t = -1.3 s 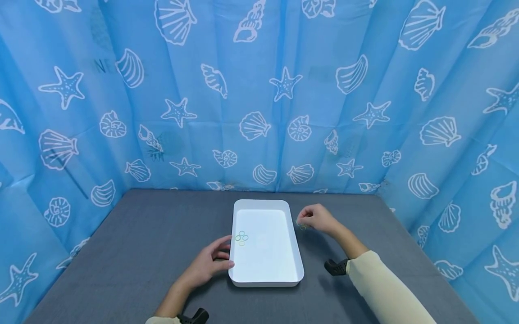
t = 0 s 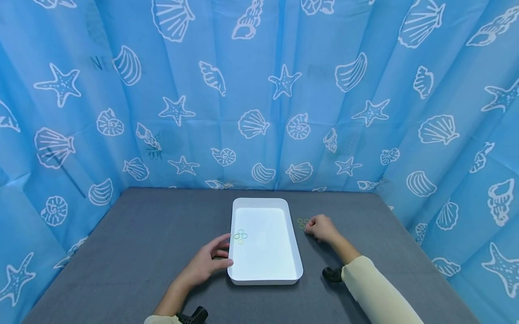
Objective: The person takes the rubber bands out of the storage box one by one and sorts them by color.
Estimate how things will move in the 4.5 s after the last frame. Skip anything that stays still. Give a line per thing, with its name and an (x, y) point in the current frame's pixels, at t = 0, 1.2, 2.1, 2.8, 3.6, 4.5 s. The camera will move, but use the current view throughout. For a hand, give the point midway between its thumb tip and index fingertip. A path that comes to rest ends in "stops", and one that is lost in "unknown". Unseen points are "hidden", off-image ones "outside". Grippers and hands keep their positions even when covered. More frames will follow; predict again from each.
right hand: (311, 232) (300, 215) (264, 222) (247, 227) stops

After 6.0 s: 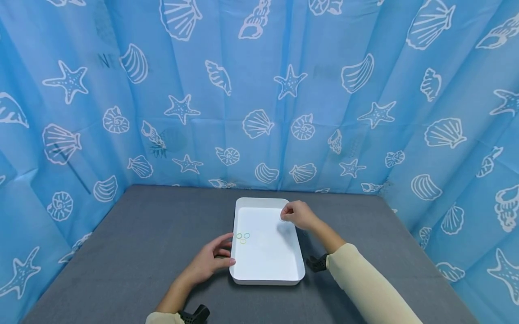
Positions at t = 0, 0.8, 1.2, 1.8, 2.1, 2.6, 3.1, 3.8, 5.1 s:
blue rubber band: (282, 220) (304, 230) (312, 234) stops
right hand: (287, 218) (311, 229) (318, 233) (319, 233) (319, 233) (320, 230) (313, 218) (284, 212) (250, 235)

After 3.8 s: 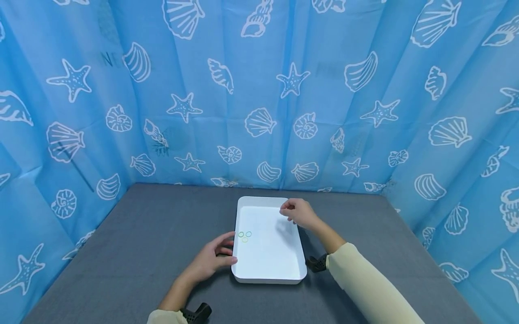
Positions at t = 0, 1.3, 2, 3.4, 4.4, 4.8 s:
right hand: (286, 211) (252, 234) (255, 236) stops

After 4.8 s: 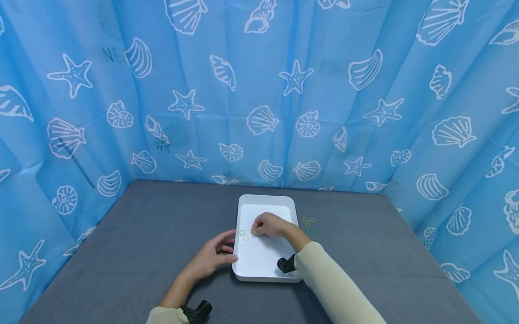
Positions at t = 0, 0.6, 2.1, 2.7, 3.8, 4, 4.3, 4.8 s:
blue rubber band: (253, 234) (263, 229) (311, 235) (317, 237) stops
right hand: (258, 234) (269, 228) (317, 233) (323, 236) (325, 236) (325, 237) (325, 236) (320, 224)

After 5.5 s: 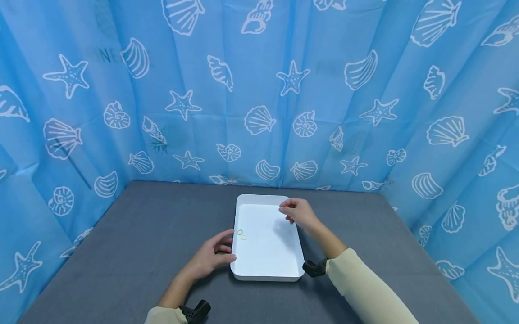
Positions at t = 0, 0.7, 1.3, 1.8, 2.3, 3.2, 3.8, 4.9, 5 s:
green rubber band: (240, 232) (240, 232) (240, 232) (241, 232) (242, 232) (257, 222) (282, 218) (308, 235) (310, 236)
right hand: (284, 209) (254, 220) (246, 231) (247, 233) (247, 232) (262, 221) (287, 216) (315, 233) (316, 234)

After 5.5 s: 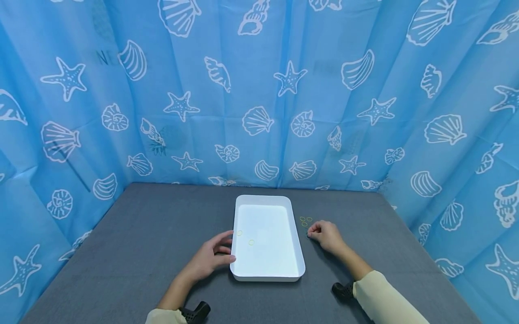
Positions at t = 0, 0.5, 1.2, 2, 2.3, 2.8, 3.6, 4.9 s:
yellow rubber band: (251, 242) (251, 242) (251, 242) (251, 242) (251, 242) (252, 242) (255, 233) (302, 221)
right hand: (314, 235) (314, 232) (296, 212) (258, 235) (257, 241) (258, 243) (260, 232) (308, 218)

